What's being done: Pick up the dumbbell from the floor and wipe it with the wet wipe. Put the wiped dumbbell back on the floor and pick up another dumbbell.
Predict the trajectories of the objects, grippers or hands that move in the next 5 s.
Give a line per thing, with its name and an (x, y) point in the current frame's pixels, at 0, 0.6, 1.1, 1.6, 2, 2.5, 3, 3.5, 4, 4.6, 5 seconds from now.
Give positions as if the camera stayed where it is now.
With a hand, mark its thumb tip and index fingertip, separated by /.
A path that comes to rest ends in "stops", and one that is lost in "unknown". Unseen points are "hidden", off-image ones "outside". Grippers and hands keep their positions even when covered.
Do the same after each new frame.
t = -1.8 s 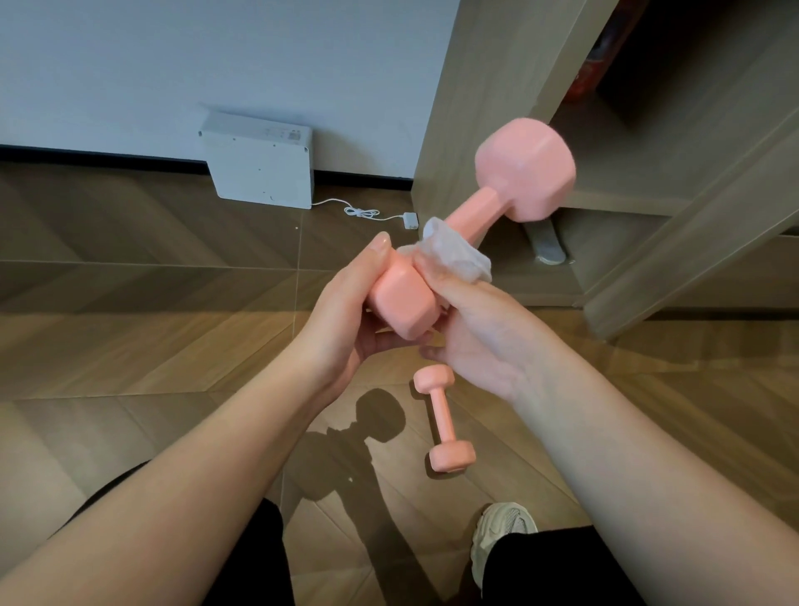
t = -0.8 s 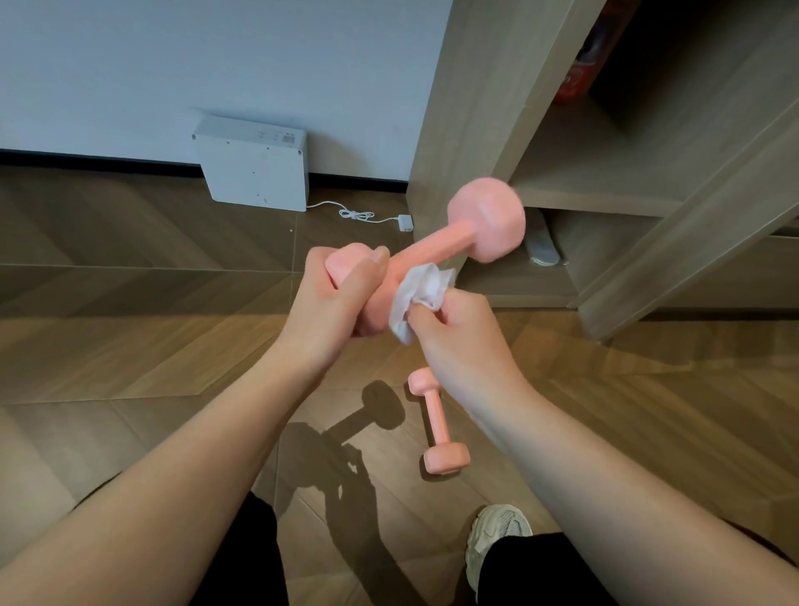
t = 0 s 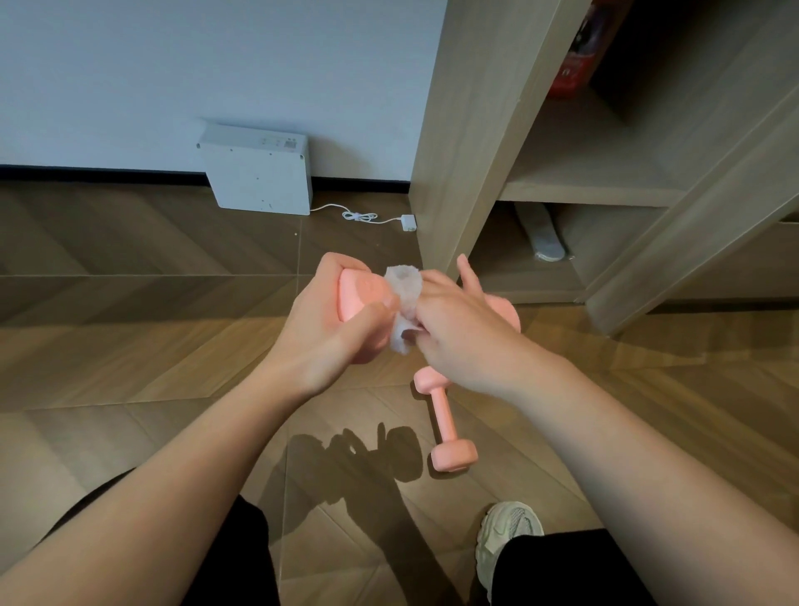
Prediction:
pink dumbbell: (431, 319) (405, 326) (419, 329) (468, 327) (427, 295) (399, 289) (401, 307) (403, 310) (403, 302) (417, 269) (416, 267)
white wet wipe: (403, 304) (440, 326) (409, 352) (427, 344) (437, 326) (406, 306) (427, 319) (429, 325) (423, 337) (454, 341) (454, 334)
left hand: (393, 302)/(371, 272) (370, 295)/(358, 274) (401, 311)/(387, 283) (452, 289)/(435, 273) (429, 243)/(408, 238) (400, 266)/(394, 277) (395, 297)/(383, 293) (397, 300)/(388, 296) (407, 345)/(403, 324) (413, 304)/(410, 286) (413, 304)/(408, 282)
right hand: (408, 320)/(401, 335) (441, 356)/(432, 317) (409, 347)/(408, 331) (430, 330)/(424, 325) (436, 325)/(421, 315) (398, 304)/(399, 307) (421, 323)/(425, 320) (422, 330)/(429, 327) (420, 345)/(421, 340) (459, 344)/(459, 344) (458, 336)/(459, 335)

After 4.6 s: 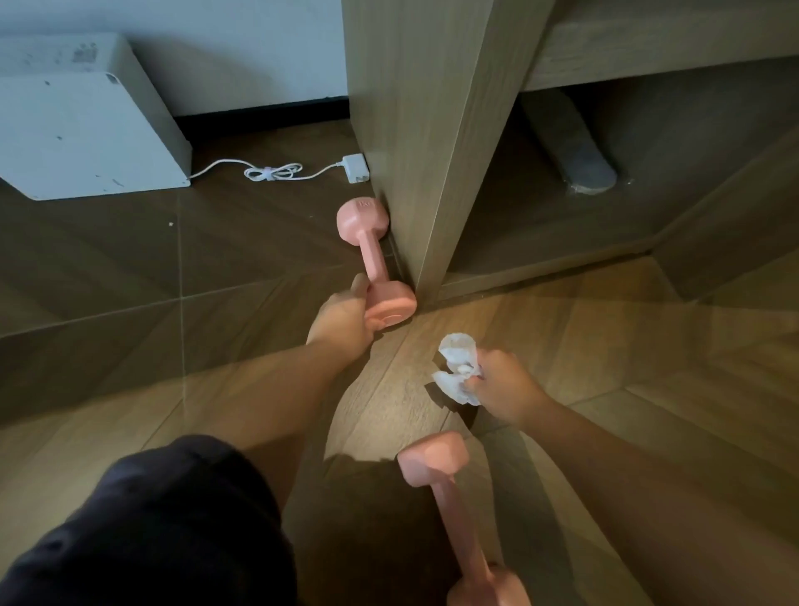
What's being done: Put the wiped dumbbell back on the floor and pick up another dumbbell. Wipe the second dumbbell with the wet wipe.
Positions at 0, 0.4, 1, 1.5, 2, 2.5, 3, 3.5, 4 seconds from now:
pink dumbbell: (459, 529) (459, 529) (459, 529) (454, 529) outside hidden hidden hidden hidden
white wet wipe: (458, 369) (457, 357) (510, 397) (542, 447) (531, 465) hidden hidden hidden hidden
left hand: (379, 319)/(369, 287) (380, 317)/(366, 279) (393, 488)/(386, 483) (474, 487)/(469, 496) outside outside unknown
right hand: (467, 375)/(466, 369) (462, 362)/(464, 356) (512, 411)/(512, 400) (546, 460)/(558, 471) (526, 542)/(487, 506) unknown

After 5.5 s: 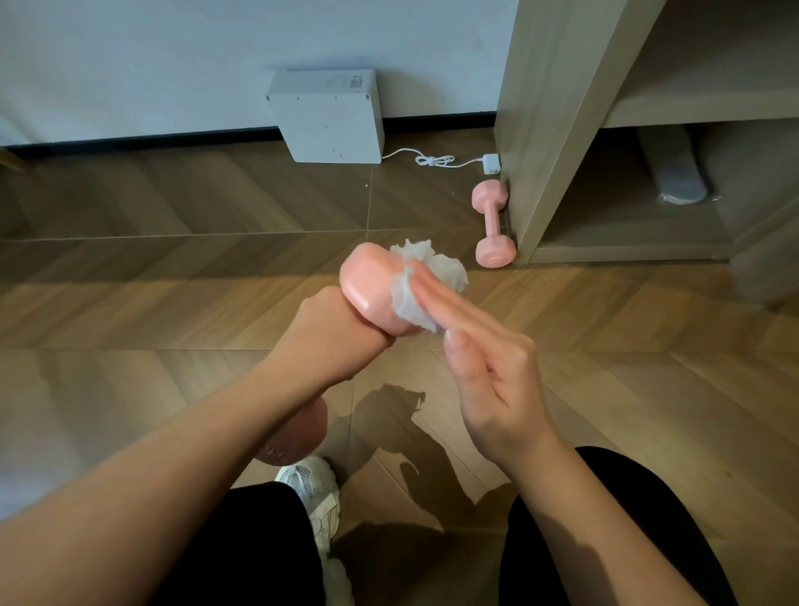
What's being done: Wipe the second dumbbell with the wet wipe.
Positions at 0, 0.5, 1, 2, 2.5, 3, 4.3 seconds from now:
pink dumbbell: (336, 360) (340, 353) (347, 355) (342, 365) (344, 371) (336, 354) (316, 356)
white wet wipe: (426, 282) (423, 277) (442, 316) (454, 315) (449, 327) (433, 320) (406, 321)
left hand: (411, 319)/(395, 321) (386, 349)/(374, 356) (400, 346)/(397, 345) (394, 362)/(381, 371) (404, 356)/(382, 364) (391, 358)/(363, 359) (374, 354)/(341, 358)
right hand: (450, 318)/(422, 273) (465, 294)/(420, 280) (470, 299)/(422, 298) (481, 296)/(427, 305) (468, 304)/(425, 309) (393, 391)/(408, 298) (378, 416)/(389, 310)

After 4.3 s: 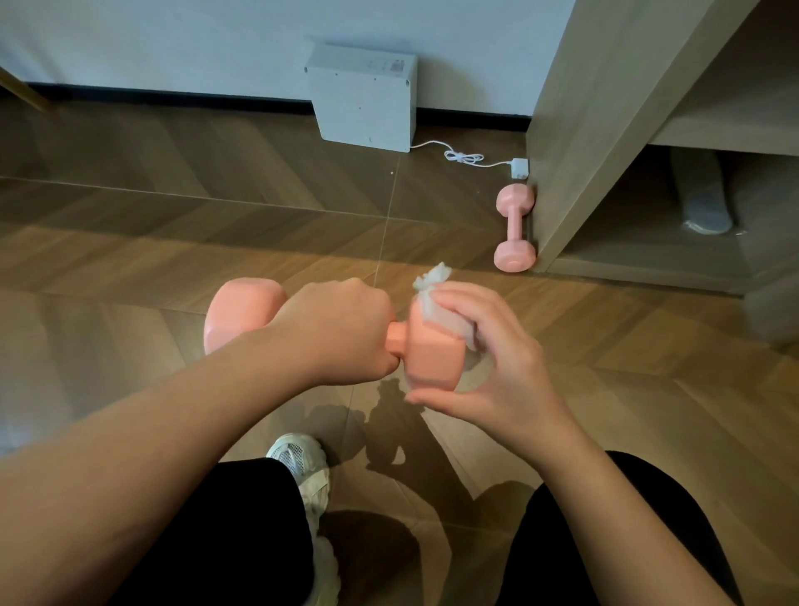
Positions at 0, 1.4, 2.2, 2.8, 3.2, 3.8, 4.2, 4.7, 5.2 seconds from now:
pink dumbbell: (342, 332) (358, 339) (373, 360) (368, 332) (359, 342) (363, 317) (402, 362) (408, 357) (456, 398)
white wet wipe: (443, 307) (462, 321) (467, 317) (465, 298) (459, 321) (469, 406) (486, 358) (487, 341) (522, 360)
left hand: (399, 338)/(368, 337) (407, 333)/(384, 339) (426, 376)/(397, 371) (416, 334)/(394, 338) (408, 343)/(382, 345) (414, 315)/(398, 317) (457, 339)/(438, 364) (455, 319)/(431, 337) (510, 371)/(502, 394)
right hand: (403, 400)/(427, 294) (494, 302)/(453, 293) (427, 370)/(452, 289) (422, 403)/(449, 295) (416, 412)/(438, 298) (428, 377)/(449, 310) (550, 280)/(462, 271) (520, 307)/(475, 298) (535, 292)/(487, 280)

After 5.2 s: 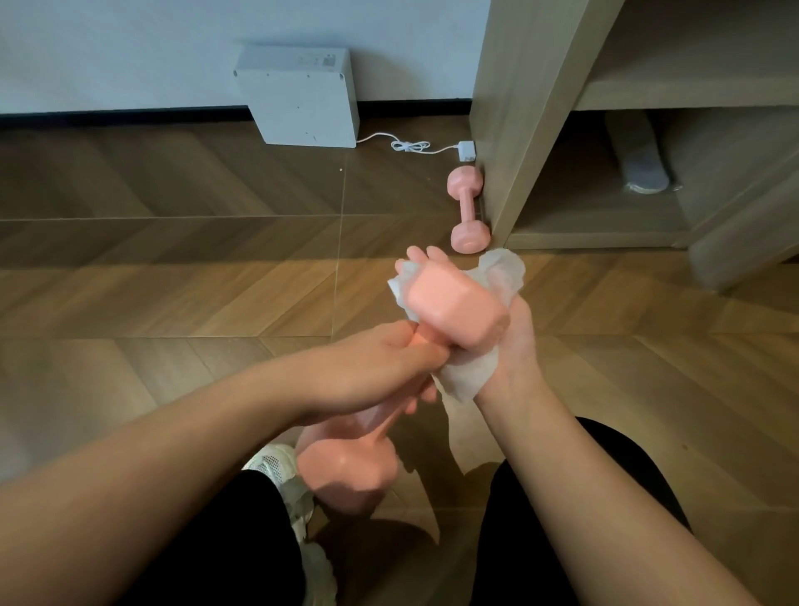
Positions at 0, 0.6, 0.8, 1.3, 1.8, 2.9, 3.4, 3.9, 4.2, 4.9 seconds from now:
pink dumbbell: (404, 381) (404, 375) (378, 347) (391, 356) (382, 343) (393, 343) (412, 357) (398, 346) (385, 365) (377, 341)
white wet wipe: (472, 335) (473, 339) (461, 338) (461, 332) (452, 350) (468, 348) (479, 342) (455, 287) (441, 303) (466, 316)
left hand: (453, 347)/(450, 371) (448, 331)/(433, 360) (432, 329)/(411, 319) (442, 329)/(421, 345) (412, 334)/(407, 314) (442, 341)/(410, 332) (457, 344)/(426, 350) (434, 327)/(410, 344) (430, 354)/(407, 370) (371, 347)/(412, 328)
right hand: (475, 267)/(428, 262) (478, 276)/(446, 263) (473, 299)/(466, 291) (505, 240)/(447, 245) (464, 256)/(441, 264) (493, 267)/(468, 272) (522, 264)/(477, 258) (476, 282)/(474, 244) (451, 270)/(432, 267) (421, 315)/(433, 307)

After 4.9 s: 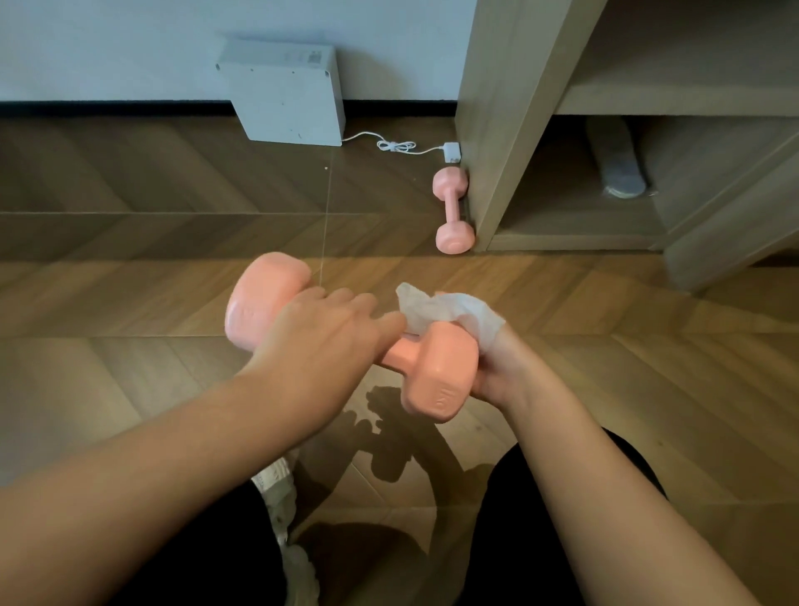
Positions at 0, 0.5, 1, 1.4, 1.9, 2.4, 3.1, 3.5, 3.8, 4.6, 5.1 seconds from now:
pink dumbbell: (360, 339) (338, 322) (362, 270) (324, 263) (354, 297) (324, 274) (350, 279) (325, 276) (318, 277) (326, 265) (310, 269)
white wet wipe: (449, 314) (425, 369) (411, 334) (386, 319) (398, 345) (375, 341) (383, 335) (363, 345) (360, 347) (352, 343) (341, 347)
left hand: (354, 344)/(395, 325) (344, 313)/(364, 311) (363, 305)/(357, 302) (358, 195)/(336, 215) (408, 237)/(378, 265) (378, 217)/(352, 232) (395, 231)/(370, 246) (368, 218)/(344, 232) (368, 223)/(337, 232) (380, 207)/(350, 216) (367, 207)/(326, 225)
right hand: (405, 312)/(417, 305) (372, 348)/(360, 359) (384, 311)/(380, 294) (367, 304)/(364, 269) (374, 299)/(373, 296) (375, 312)/(342, 296) (382, 314)/(355, 324) (342, 392)/(344, 310) (328, 406)/(331, 314) (324, 378)/(331, 316) (322, 382)/(325, 322)

